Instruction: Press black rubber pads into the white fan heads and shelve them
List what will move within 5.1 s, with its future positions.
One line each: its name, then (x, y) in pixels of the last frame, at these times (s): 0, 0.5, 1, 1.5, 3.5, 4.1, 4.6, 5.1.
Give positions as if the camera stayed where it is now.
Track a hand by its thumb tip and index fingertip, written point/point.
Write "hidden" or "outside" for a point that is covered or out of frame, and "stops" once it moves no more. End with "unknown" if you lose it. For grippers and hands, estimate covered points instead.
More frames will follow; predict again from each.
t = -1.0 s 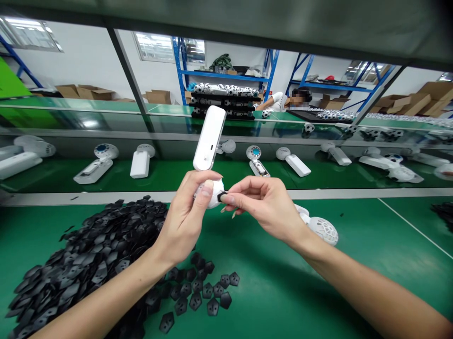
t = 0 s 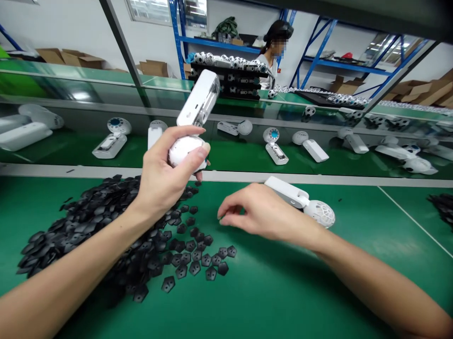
white handheld fan: (194, 122) (191, 112) (188, 122) (223, 147) (336, 132) (314, 157) stops
white handheld fan: hidden hidden hidden hidden hidden (267, 105) (162, 178) (168, 145)
black pentagonal rubber pad: hidden (209, 238) (215, 200) (225, 174) hidden hidden hidden hidden
left hand: (211, 147)/(205, 135) (204, 141)/(192, 122) (174, 113)/(190, 128) (210, 153)/(204, 140) unknown
right hand: (223, 222)/(219, 225) (213, 244)/(214, 240) (211, 211)/(209, 207) (214, 186)/(219, 175) (290, 146)/(294, 147) (277, 115)/(278, 105) (205, 170)/(167, 121) (236, 256)/(235, 247)

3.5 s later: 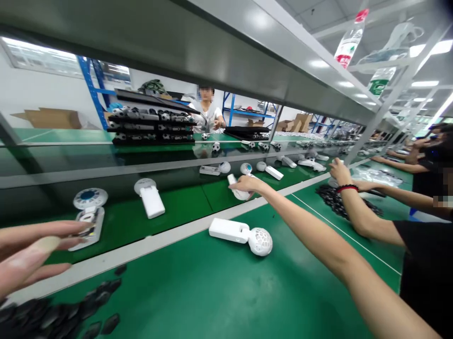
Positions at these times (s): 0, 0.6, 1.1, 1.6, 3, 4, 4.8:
white handheld fan: (239, 187) (232, 211) stops
white handheld fan: hidden (201, 155) (20, 332) (54, 253) (90, 298) (76, 284) outside
right hand: (229, 186)/(233, 185) (212, 162)/(210, 154) (114, 275)/(34, 240) outside (100, 290)/(109, 288) outside (77, 323)/(115, 307)

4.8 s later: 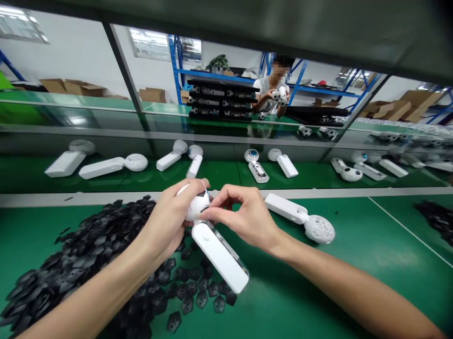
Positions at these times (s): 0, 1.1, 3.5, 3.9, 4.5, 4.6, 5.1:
white handheld fan: (211, 235) (210, 241) hidden (199, 205) (199, 205) (203, 204) (202, 202)
white handheld fan: (301, 218) (291, 214) hidden (235, 165) (287, 149) (293, 169) (304, 170)
left hand: (211, 182)/(209, 190) (234, 196)/(223, 201) unknown
right hand: (195, 213)/(210, 215) (281, 218)/(279, 208) unknown

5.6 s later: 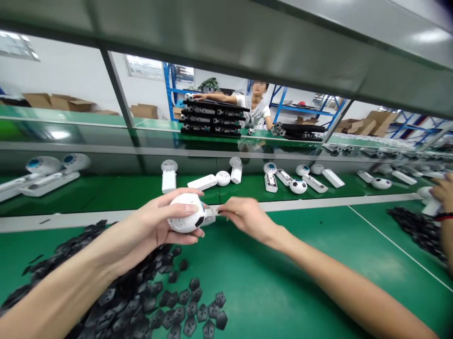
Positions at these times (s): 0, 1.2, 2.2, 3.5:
white handheld fan: (191, 213) hidden (199, 221) (205, 201)
black pentagonal rubber pad: hidden hidden (204, 275) (234, 204)
right hand: (222, 212)/(217, 215) (234, 203)/(224, 203) (209, 275)/(204, 281) (232, 205)/(234, 209)

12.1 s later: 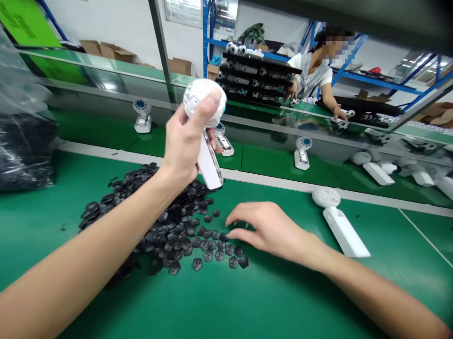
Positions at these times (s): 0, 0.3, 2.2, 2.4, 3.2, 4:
white handheld fan: (206, 130) (206, 138) hidden hidden (214, 156) (224, 170)
left hand: (228, 97)/(215, 112) (223, 111)/(216, 119) unknown
right hand: (225, 232)/(228, 229) (224, 242)/(224, 239) unknown

